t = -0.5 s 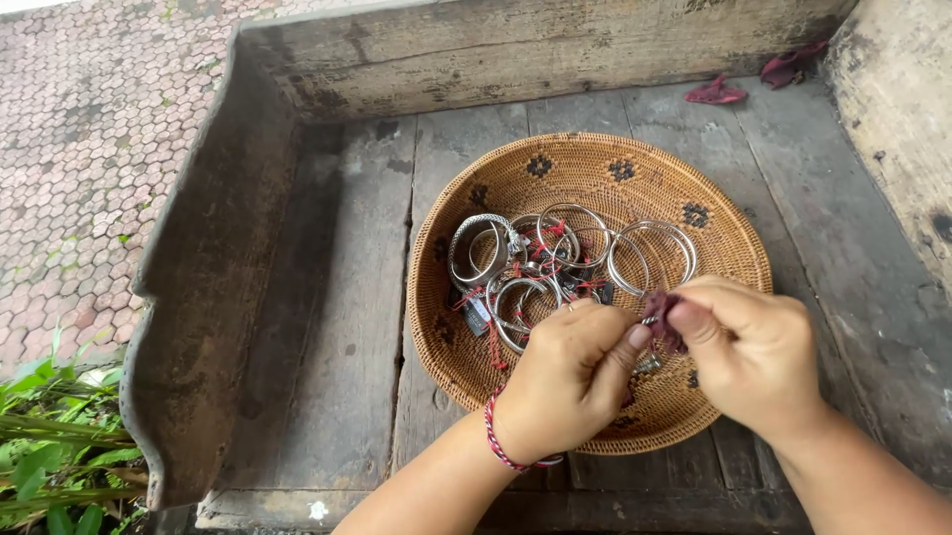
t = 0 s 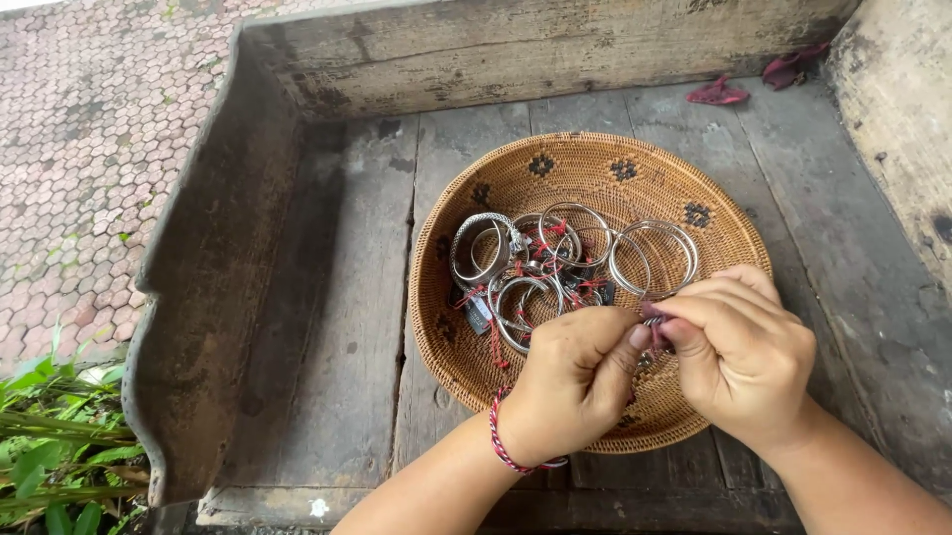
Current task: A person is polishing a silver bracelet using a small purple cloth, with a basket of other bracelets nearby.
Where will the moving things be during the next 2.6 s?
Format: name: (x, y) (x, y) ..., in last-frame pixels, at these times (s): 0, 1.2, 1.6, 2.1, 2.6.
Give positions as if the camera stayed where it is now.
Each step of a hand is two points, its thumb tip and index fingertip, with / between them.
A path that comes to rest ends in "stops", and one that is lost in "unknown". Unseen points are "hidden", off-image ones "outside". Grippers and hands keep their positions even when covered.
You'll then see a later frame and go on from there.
twisted silver bracelet: (652, 327) (644, 328) (643, 337) (637, 325) (626, 338)
small purple polishing cloth: (656, 322) (656, 298) (694, 290) (644, 300) (634, 309)
left hand: (641, 333)/(644, 357) (627, 321)/(633, 354) (620, 317)/(623, 347) (624, 332)/(634, 345) (616, 326)/(620, 339)
right hand: (667, 322)/(656, 313) (675, 312)/(665, 290) (721, 276)/(681, 277) (656, 315)/(651, 294) (638, 334)/(632, 309)

